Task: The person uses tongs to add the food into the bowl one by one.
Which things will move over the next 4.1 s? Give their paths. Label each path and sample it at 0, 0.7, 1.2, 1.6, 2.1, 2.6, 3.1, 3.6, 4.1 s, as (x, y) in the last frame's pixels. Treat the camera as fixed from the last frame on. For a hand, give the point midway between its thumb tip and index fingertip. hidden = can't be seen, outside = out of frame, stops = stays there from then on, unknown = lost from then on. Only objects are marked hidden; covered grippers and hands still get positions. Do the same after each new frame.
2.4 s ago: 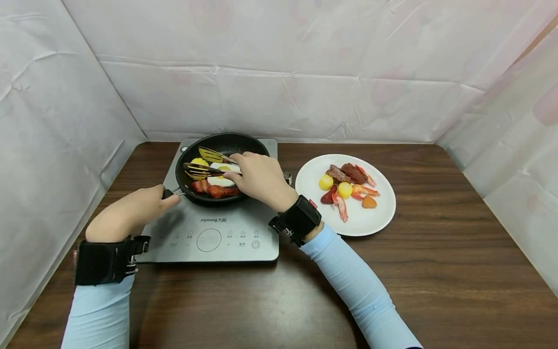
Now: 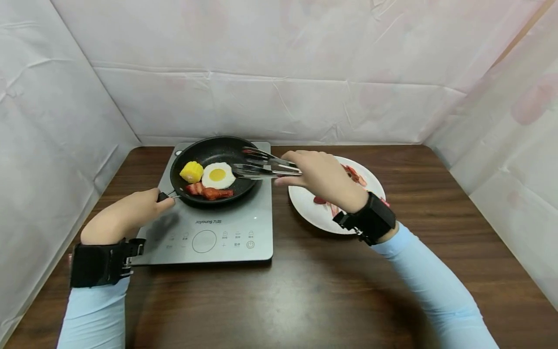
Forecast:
metal tongs: (279, 168) (337, 176) (346, 179) (344, 180) (344, 183) (343, 184) (341, 181) (332, 173) (307, 156)
small corn cob piece: (316, 187) (316, 187) (316, 187) (316, 187) (316, 187) (317, 181) (316, 179) (305, 170) (278, 154)
right hand: (278, 172) (336, 179) (346, 184) (343, 183) (341, 188) (342, 189) (341, 187) (332, 177) (306, 160)

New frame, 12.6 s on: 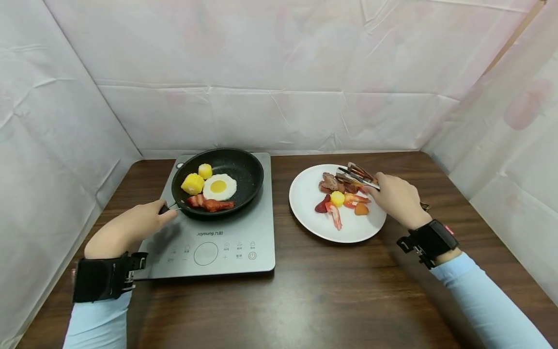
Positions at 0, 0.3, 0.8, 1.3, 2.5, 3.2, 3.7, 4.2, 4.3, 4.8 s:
metal tongs: (367, 180) (364, 182) (363, 184) (366, 181) (367, 181) (359, 179) (356, 177) (346, 172) (343, 171) (327, 165)
dark red-brown meat slice: (349, 183) (349, 183) (349, 181) (351, 181) (351, 180) (342, 179) (339, 177) (329, 173) (327, 171) (310, 166)
right hand: (372, 189) (367, 189) (366, 189) (369, 189) (370, 187) (364, 188) (361, 186) (351, 182) (348, 182) (329, 174)

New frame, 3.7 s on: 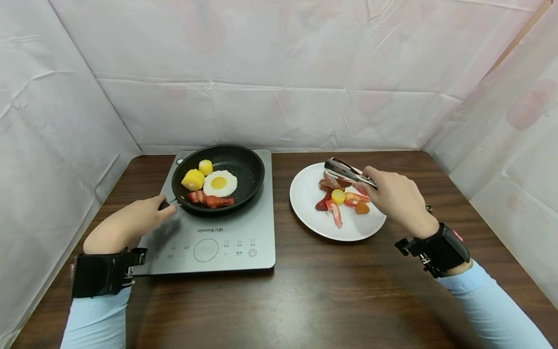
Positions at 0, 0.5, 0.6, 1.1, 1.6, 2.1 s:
metal tongs: (357, 175) (347, 171) (345, 170) (328, 164) (303, 158) (269, 152)
dark red-brown meat slice: (340, 175) (331, 171) (328, 170) (312, 164) (288, 158) (256, 155)
right hand: (363, 185) (352, 181) (349, 181) (331, 172) (305, 166) (272, 158)

